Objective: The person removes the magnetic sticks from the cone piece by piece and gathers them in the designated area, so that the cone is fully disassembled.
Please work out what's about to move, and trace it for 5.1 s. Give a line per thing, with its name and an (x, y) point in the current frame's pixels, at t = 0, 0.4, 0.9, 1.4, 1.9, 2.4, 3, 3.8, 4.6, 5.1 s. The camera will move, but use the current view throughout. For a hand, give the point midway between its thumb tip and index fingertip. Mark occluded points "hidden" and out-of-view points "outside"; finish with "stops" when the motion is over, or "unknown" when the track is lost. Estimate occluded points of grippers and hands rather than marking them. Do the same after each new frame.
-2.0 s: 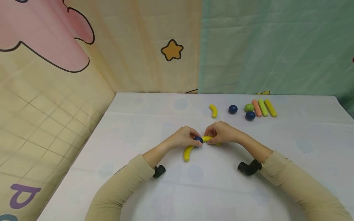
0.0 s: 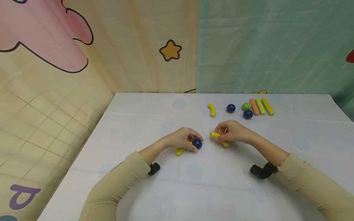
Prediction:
yellow curved magnetic stick: (220, 138) (218, 131) (214, 118) (207, 110) (203, 110) stops
dark blue magnetic ball: (197, 144) (197, 144) (197, 145) (197, 145) (197, 145) (197, 145) (197, 145) (197, 145) (198, 144) (208, 141)
left hand: (199, 147) (199, 147) (199, 147) (199, 148) (198, 147) (199, 147) (193, 146) (186, 149) (187, 149) (182, 149)
right hand: (215, 138) (213, 130) (210, 118) (203, 109) (199, 108) (198, 110) (201, 107) (195, 142) (194, 146) (205, 143)

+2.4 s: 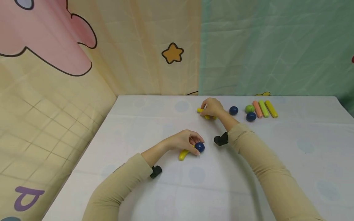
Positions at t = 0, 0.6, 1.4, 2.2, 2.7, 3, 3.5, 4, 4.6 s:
dark blue magnetic ball: (200, 147) (199, 147) (199, 147) (200, 147) (211, 144) (218, 140) (228, 134) (237, 124) (238, 119)
yellow curved magnetic stick: (185, 153) (185, 152) (186, 151) (186, 151) (181, 152) (181, 148) (181, 135) (184, 128) (187, 118)
left hand: (201, 149) (195, 149) (188, 152) (189, 151) (184, 152) (183, 148) (183, 133) (185, 125) (187, 115)
right hand: (201, 112) (203, 109) (198, 144) (196, 149) (207, 145) (215, 141) (226, 134) (234, 123) (236, 118)

